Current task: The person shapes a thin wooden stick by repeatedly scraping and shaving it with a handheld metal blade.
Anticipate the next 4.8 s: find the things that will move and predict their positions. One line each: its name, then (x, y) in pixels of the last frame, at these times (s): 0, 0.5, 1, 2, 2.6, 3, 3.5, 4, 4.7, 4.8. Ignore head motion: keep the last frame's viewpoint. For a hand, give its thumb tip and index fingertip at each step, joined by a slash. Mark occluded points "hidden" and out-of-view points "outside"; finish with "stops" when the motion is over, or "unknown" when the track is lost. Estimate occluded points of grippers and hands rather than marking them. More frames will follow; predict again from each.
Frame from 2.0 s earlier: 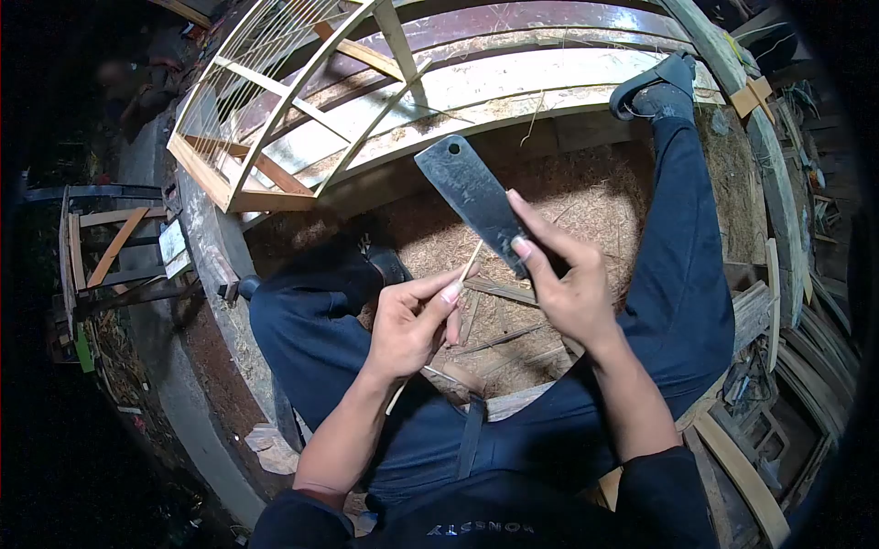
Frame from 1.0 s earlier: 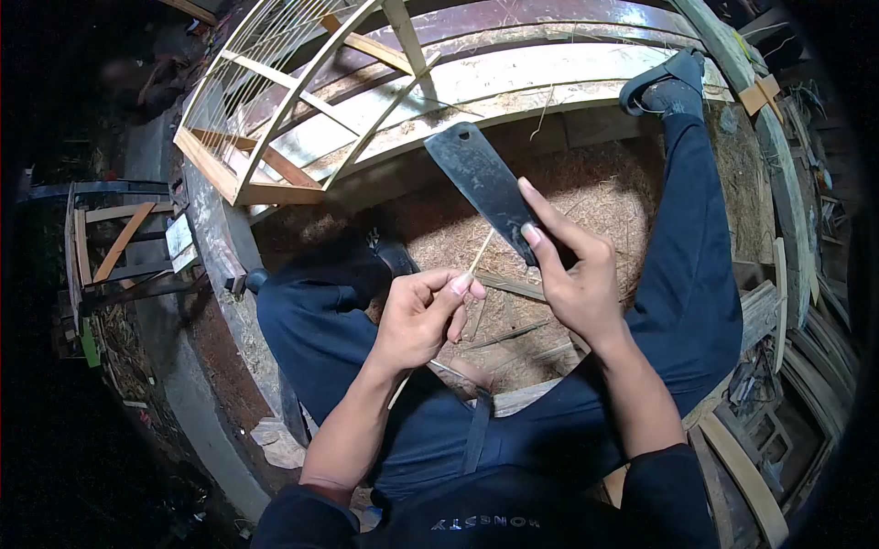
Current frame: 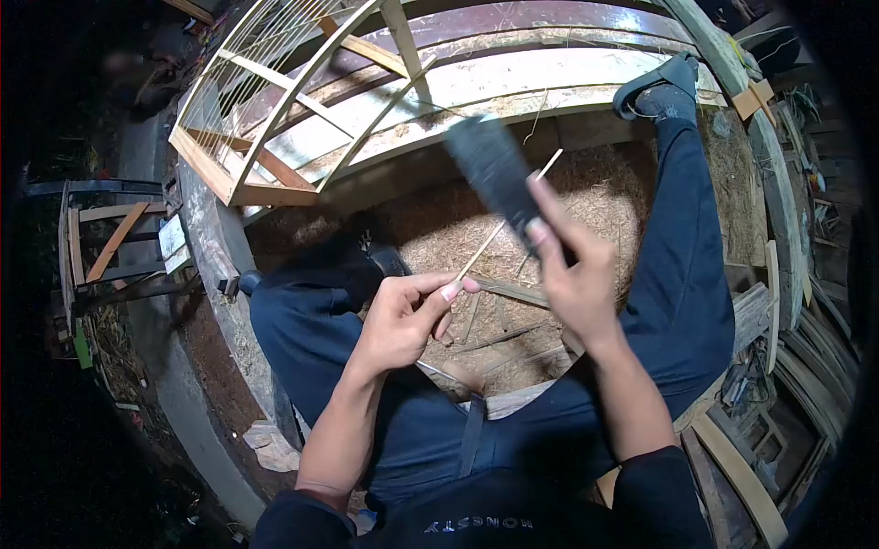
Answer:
metal cleaver with a hole in the blade: (512, 195) (487, 221) (501, 205) (493, 205) (480, 225) (514, 193) (529, 187) (530, 183) (605, 169) (608, 168)
left hand: (459, 286)/(477, 287) (452, 284)/(464, 288) (456, 287)/(468, 291) (457, 287)/(470, 289) (457, 282)/(466, 281) (459, 284)/(463, 278) (453, 282)/(454, 272) (450, 280)/(449, 267) (463, 287)/(461, 275) (467, 291)/(465, 278)
right hand: (539, 233)/(533, 179) (523, 255)/(508, 209) (535, 239)/(529, 189) (530, 240)/(526, 190) (516, 257)/(504, 210) (538, 227)/(536, 179) (550, 224)/(548, 174) (551, 219)/(548, 167) (588, 193)/(607, 154) (593, 192)/(601, 163)

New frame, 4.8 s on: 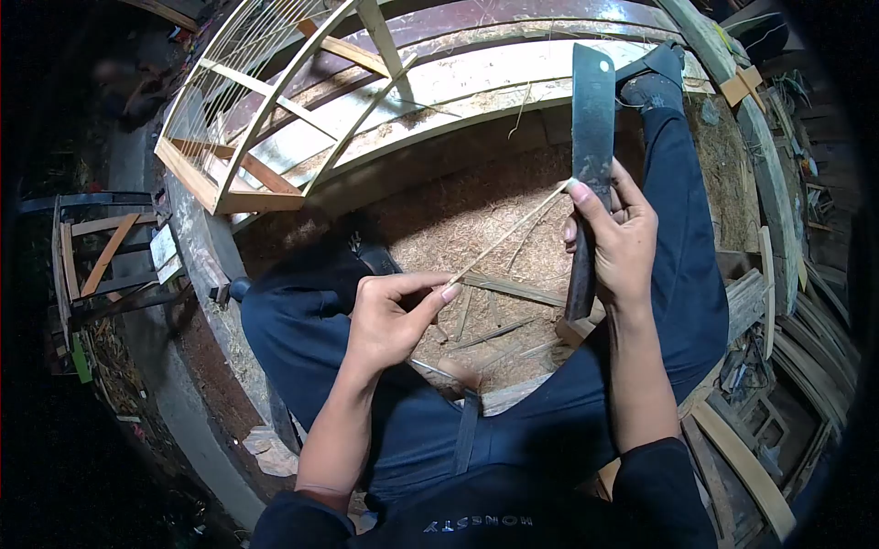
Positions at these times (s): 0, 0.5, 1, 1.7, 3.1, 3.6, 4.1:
metal cleaver with a hole in the blade: (591, 159) (530, 183) (457, 207) (459, 218) (440, 244) stops
thin wooden stick: (482, 255) (460, 287) (440, 289) (427, 302) (426, 310) stops
left hand: (452, 289)/(450, 277) (471, 279)/(485, 252) (455, 266)/(463, 231) (442, 273)/(465, 254) (438, 277)/(469, 266) (438, 279)/(468, 261) (444, 284)/(467, 252)
right hand: (576, 185)/(584, 155) (516, 214)/(522, 211) (494, 263)/(476, 208) (479, 266)/(469, 214) (472, 283)/(454, 236) (474, 277)/(461, 228) (478, 273)/(464, 226)

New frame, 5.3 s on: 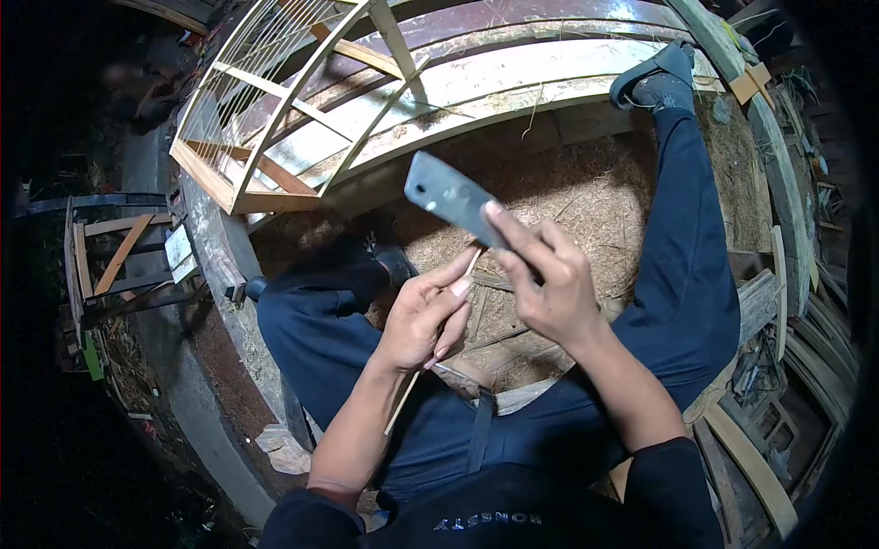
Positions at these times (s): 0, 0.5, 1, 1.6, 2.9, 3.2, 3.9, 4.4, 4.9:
metal cleaver with a hole in the blade: (477, 214) (480, 211) (482, 211) (459, 240) (534, 200) (505, 196) (452, 257) stops
left hand: (464, 279)/(487, 262) (463, 281)/(486, 265) (459, 276)/(483, 283) (455, 279)/(485, 273) (472, 275)/(480, 238) (471, 277)/(478, 233) (456, 277)/(479, 260) (456, 276)/(475, 272) (454, 276)/(477, 261)
right hand: (503, 257)/(494, 207) (507, 255)/(497, 203) (506, 253)/(497, 202) (498, 273)/(484, 224) (564, 217)/(516, 243) (523, 248)/(509, 211) (486, 279)/(476, 239) (493, 276)/(480, 235) (485, 287)/(472, 248)

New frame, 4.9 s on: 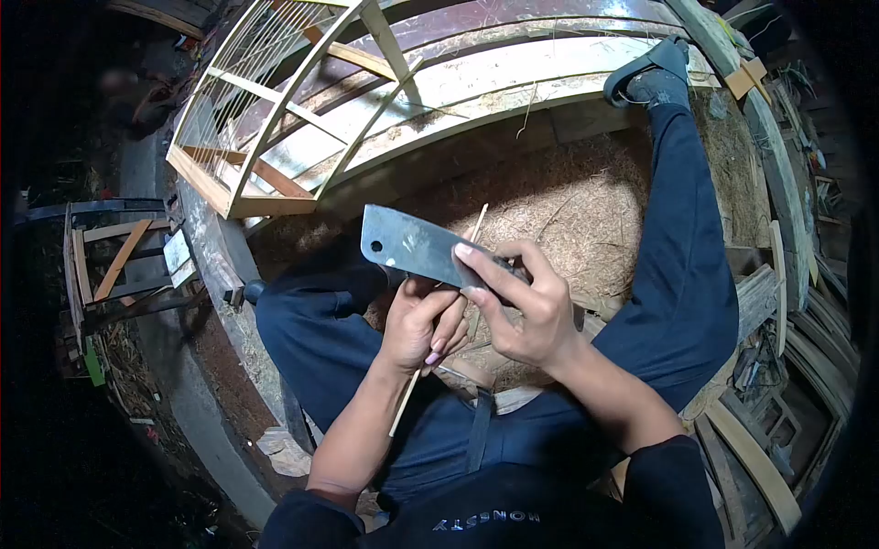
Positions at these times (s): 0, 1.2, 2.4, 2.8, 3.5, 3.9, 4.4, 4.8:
metal cleaver with a hole in the blade: (444, 255) (465, 225) (460, 229) (449, 243) (442, 261) (471, 216) (463, 224) (446, 256)
left hand: (448, 277)/(471, 262) (453, 278)/(478, 271) (450, 272)/(467, 273) (446, 275)/(466, 278) (446, 278)/(461, 256) (456, 275)/(475, 274) (464, 288)/(474, 251) (467, 292)/(470, 270)
right hand: (479, 287)/(465, 249) (493, 261)/(485, 221) (488, 268)/(481, 223) (485, 277)/(474, 237) (484, 280)/(470, 241) (493, 261)/(489, 216) (491, 265)/(484, 220) (483, 287)/(469, 247)

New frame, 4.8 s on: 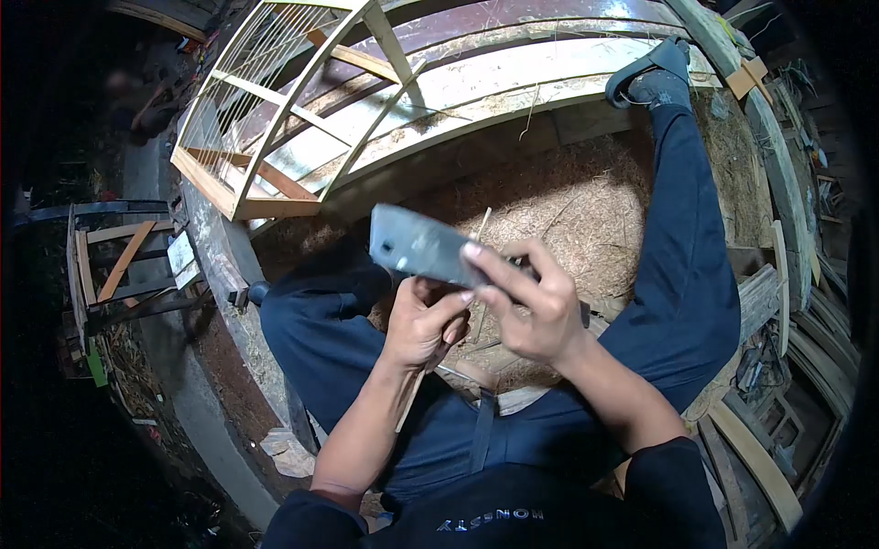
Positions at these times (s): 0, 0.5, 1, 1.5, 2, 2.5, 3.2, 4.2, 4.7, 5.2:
metal cleaver with a hole in the blade: (450, 257) (452, 250) (454, 244) (453, 244) (461, 232) (454, 239) (450, 255) (451, 253) (452, 252) (550, 196)
left hand: (471, 293)/(475, 271) (468, 284)/(458, 247) (462, 281)/(473, 274) (458, 275)/(471, 288) (459, 279)/(472, 279) (465, 295)/(477, 288) (457, 286)/(477, 283) (460, 283)/(474, 282) (458, 285)/(475, 277) (465, 287)/(481, 248)
right hand: (488, 287)/(473, 248) (484, 283)/(474, 241) (486, 278)/(477, 237) (484, 283)/(469, 247) (490, 270)/(481, 229) (487, 276)/(477, 234) (486, 286)/(472, 248) (488, 280)/(474, 240) (486, 284)/(468, 248) (564, 204)/(534, 210)

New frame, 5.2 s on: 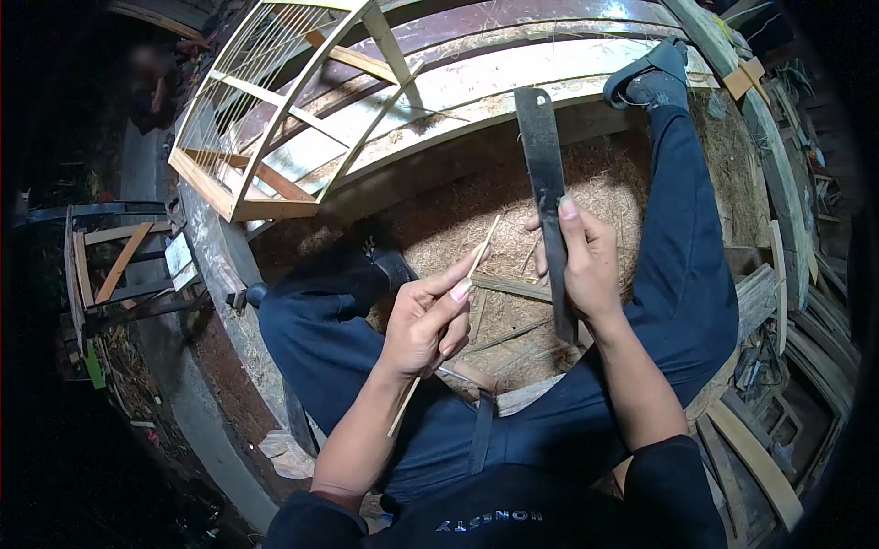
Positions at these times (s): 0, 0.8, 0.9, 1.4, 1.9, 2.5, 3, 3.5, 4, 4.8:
metal cleaver with a hole in the blade: (549, 196) (521, 200) (516, 203) (463, 238) (466, 229) (450, 260) (450, 261) (450, 259) (450, 260) (471, 231)
left hand: (464, 287)/(481, 249) (465, 278)/(475, 242) (465, 278)/(476, 245) (457, 279)/(472, 259) (454, 276)/(472, 249) (456, 282)/(474, 256) (453, 278)/(474, 271) (459, 281)/(476, 280) (460, 282)/(474, 285) (464, 279)/(486, 265)
right hand: (563, 205)/(533, 211) (550, 229)/(525, 228) (541, 237)/(521, 227) (495, 274)/(496, 241) (494, 267)/(499, 237) (494, 276)/(498, 249) (489, 279)/(493, 252) (485, 286)/(485, 260) (490, 283)/(492, 255) (496, 268)/(500, 237)

